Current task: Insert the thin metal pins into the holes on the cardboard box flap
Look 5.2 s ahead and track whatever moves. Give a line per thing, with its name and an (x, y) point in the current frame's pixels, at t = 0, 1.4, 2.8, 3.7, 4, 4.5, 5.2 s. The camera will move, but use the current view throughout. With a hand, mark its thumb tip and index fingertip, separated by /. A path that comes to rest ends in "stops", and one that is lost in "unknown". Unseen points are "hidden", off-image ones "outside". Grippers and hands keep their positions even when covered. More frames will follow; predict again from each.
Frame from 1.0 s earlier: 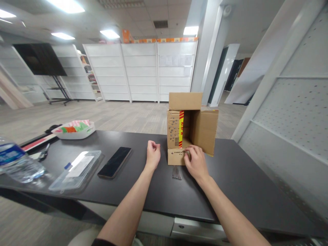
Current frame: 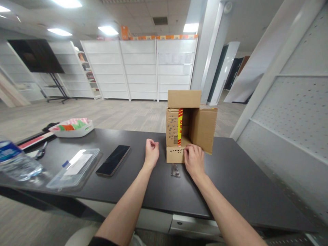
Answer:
thin metal pin: (184, 149) (183, 149) (183, 154) (180, 173) (179, 173) (178, 173) (182, 173)
right hand: (186, 150)/(185, 150) (185, 150)/(184, 150) (185, 155)/(185, 155) (185, 178)/(184, 181) (185, 178)/(183, 180) (184, 177)/(182, 181) (186, 171)/(184, 173)

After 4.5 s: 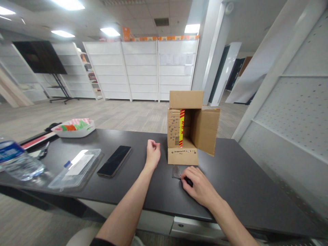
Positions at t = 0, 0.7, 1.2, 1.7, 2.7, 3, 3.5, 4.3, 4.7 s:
thin metal pin: (180, 174) (184, 174) (189, 154) (187, 152) (187, 150) (186, 151) hidden hidden hidden
right hand: (186, 179)/(183, 182) (187, 172)/(186, 174) (192, 157)/(192, 154) (189, 154)/(189, 153) (190, 151)/(189, 153) (189, 151)/(189, 151) stops

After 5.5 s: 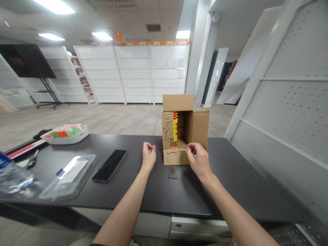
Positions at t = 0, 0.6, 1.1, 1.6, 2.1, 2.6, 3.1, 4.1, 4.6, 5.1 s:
thin metal pin: (186, 148) (182, 163) (178, 174) (177, 174) (176, 174) (177, 174) (177, 174) hidden hidden hidden
right hand: (189, 148)/(188, 148) (186, 170)/(186, 172) (183, 178)/(182, 180) (182, 180)/(180, 182) (183, 180)/(180, 182) (183, 180)/(180, 182) (182, 179)/(180, 181) (169, 177)/(167, 172) stops

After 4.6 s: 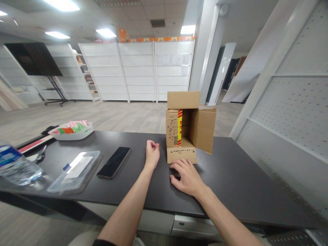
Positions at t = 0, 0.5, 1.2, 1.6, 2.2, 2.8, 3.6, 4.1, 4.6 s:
thin metal pin: hidden hidden hidden (176, 157) (176, 150) (175, 150) (175, 162) hidden hidden
right hand: (173, 176)/(170, 170) (173, 176)/(171, 171) (172, 168)/(171, 169) (178, 157)/(174, 157) (179, 150)/(175, 150) (177, 151)/(174, 151) (178, 163)/(175, 163) (175, 170)/(173, 168) (176, 170)/(173, 169)

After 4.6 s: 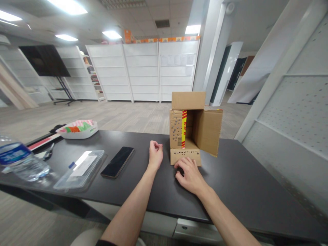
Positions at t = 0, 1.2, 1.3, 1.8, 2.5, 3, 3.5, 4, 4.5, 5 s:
thin metal pin: hidden hidden hidden hidden hidden hidden hidden hidden (178, 160) (183, 154)
right hand: (180, 172)/(176, 171) (174, 173)/(174, 174) (174, 173)/(173, 174) (172, 176)/(172, 173) (170, 178)/(171, 172) (171, 176)/(172, 173) (171, 177)/(172, 172) (172, 172)/(172, 173) (179, 161)/(177, 163) (186, 154)/(183, 154)

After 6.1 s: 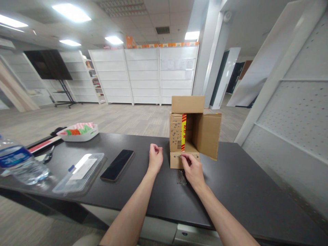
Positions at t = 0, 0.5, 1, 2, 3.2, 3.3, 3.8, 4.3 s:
thin metal pin: (181, 157) (181, 162) (177, 171) hidden hidden hidden hidden hidden
thin metal pin: hidden hidden hidden hidden (179, 163) (181, 161) (183, 158) (183, 157)
right hand: (183, 157)/(181, 156) (183, 164)/(180, 164) (181, 175)/(176, 172) (178, 178)/(172, 179) (182, 163)/(182, 165) (183, 162)/(184, 163) (186, 158)/(186, 158) (185, 157)/(185, 157)

